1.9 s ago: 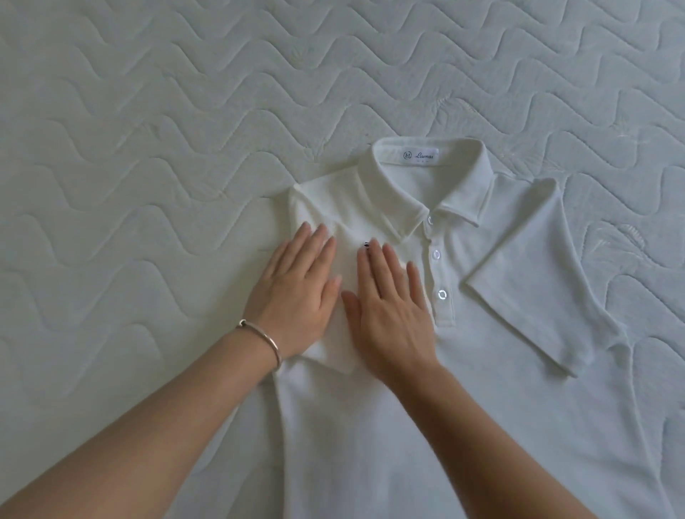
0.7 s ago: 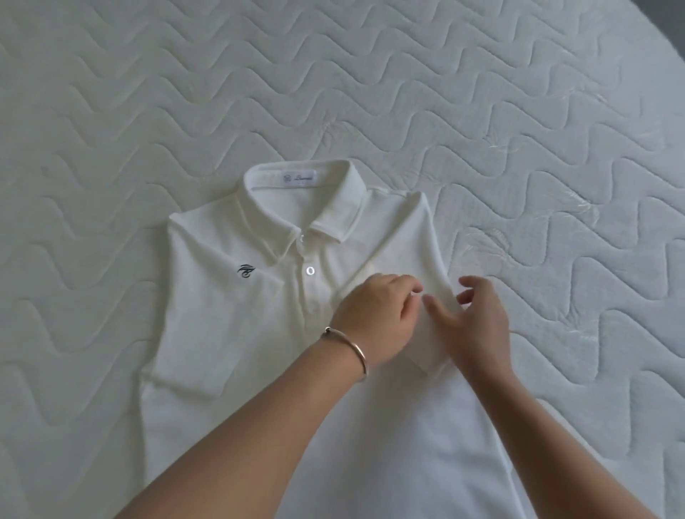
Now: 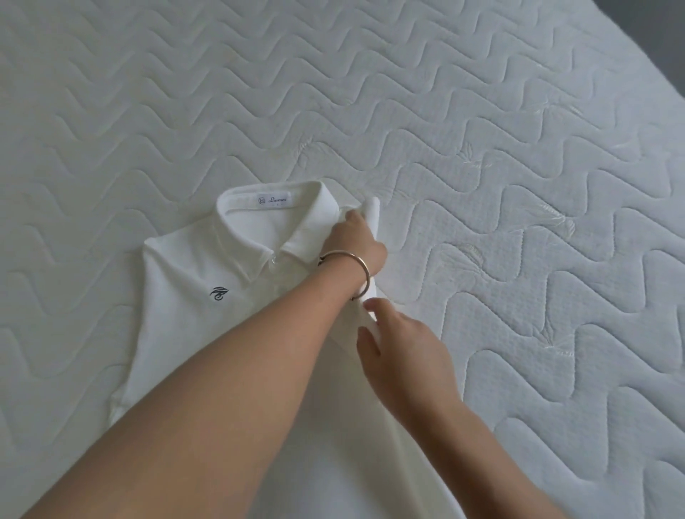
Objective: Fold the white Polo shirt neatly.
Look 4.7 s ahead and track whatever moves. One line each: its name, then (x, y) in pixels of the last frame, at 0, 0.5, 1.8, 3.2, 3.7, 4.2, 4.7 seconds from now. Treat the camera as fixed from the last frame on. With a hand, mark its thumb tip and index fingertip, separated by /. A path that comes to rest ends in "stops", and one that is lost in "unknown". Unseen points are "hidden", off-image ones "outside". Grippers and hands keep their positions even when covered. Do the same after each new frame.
white polo shirt: (300, 391) (238, 397) (267, 392) (276, 390) (281, 397) (287, 409) (275, 391)
left hand: (376, 237)/(354, 220) (247, 224)/(249, 228) (187, 310)/(172, 279) (142, 240)/(126, 215) (187, 360)/(187, 327) (189, 474)/(204, 424) outside
right hand: (363, 314)/(361, 293) (226, 365)/(223, 320) (200, 242)/(205, 197) (209, 236)/(206, 197) (193, 391)/(205, 345) outside outside

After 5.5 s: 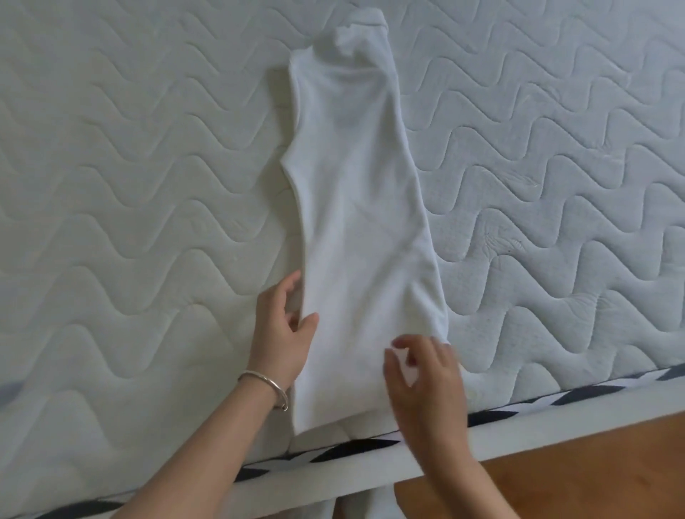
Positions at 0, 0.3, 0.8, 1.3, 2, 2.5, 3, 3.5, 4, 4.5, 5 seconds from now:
white polo shirt: (362, 235) (357, 225) (351, 236) (365, 280) (365, 280) (365, 280) (361, 261) (362, 293) (364, 303) (363, 311) (368, 301)
left hand: (313, 313)/(302, 269) (320, 349)/(297, 337) (314, 366)/(294, 363) (368, 200)/(352, 176) (357, 116)/(342, 98) (357, 118)/(340, 99) (362, 149)/(352, 120) (284, 116)/(334, 137) (333, 221)/(328, 198) (367, 209)/(348, 188) (381, 203)/(361, 173)
right hand: (386, 347)/(389, 340) (420, 336)/(426, 344) (437, 367)/(451, 376) (380, 203)/(393, 163) (366, 100)/(375, 73) (375, 56)/(401, 44) (356, 37)/(358, 33) (405, 190)/(395, 176) (458, 232)/(415, 223) (374, 261)/(378, 216) (385, 168)/(403, 125)

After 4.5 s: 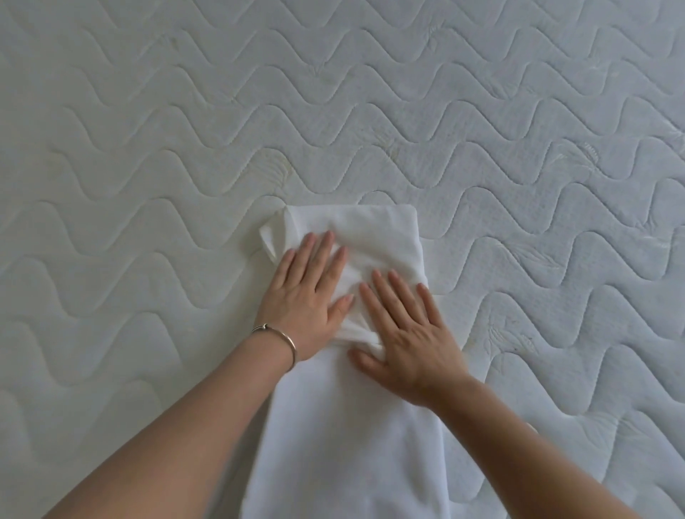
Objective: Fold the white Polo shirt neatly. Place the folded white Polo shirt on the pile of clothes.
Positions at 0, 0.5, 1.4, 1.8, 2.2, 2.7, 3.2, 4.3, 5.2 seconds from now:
white polo shirt: (351, 358) (355, 354) (355, 227) (353, 265) (366, 287) (369, 304) (364, 304) (367, 310) hidden
left hand: (351, 285)/(335, 251) (365, 284)/(349, 240) (386, 220)/(390, 184) (333, 256)/(351, 248) (309, 304)/(302, 283) (309, 331)/(279, 273) (361, 286)/(335, 253) (313, 308)/(302, 299) unknown
right hand: (352, 348)/(365, 288) (376, 241)/(403, 190) (380, 96)/(390, 74) (412, 222)/(412, 216) (412, 337)/(407, 332) (380, 277)/(395, 219) (369, 279)/(391, 226) (410, 305)/(427, 291) unknown

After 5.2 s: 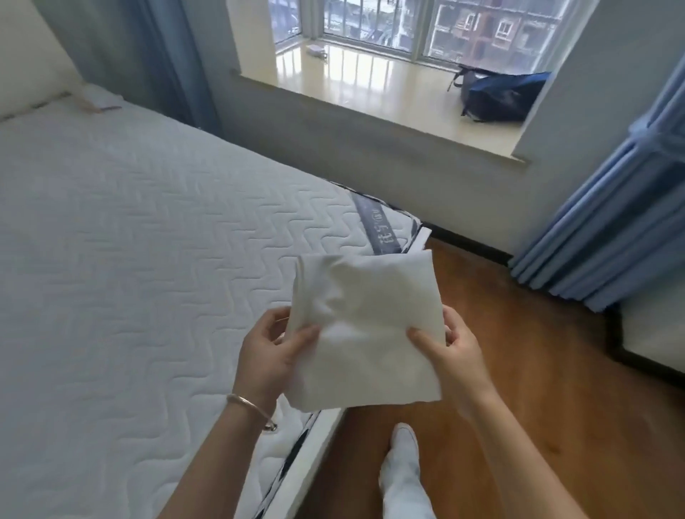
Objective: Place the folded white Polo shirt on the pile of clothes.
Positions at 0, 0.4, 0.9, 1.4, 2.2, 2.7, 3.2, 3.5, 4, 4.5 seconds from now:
white polo shirt: (366, 330) (532, 233) (558, 147) (509, 64) (368, 35) (257, 14) (176, 8) (142, 16) (101, 46) (97, 88)
left hand: (320, 328)/(307, 313) (507, 217)/(487, 208) (534, 134)/(528, 124) (493, 53)/(485, 50) (358, 35)/(352, 31) (245, 14)/(239, 12) (165, 9)/(159, 7) (129, 14)/(123, 13) (82, 43)/(77, 39) (78, 86)/(75, 86)
right hand: (406, 332)/(417, 306) (576, 232)/(592, 214) (595, 139)/(605, 129) (535, 53)/(538, 48) (378, 21)/(370, 22) (263, 2)/(258, 0) outside (147, 8)/(145, 8) (111, 39)/(110, 41) (107, 80)/(109, 83)

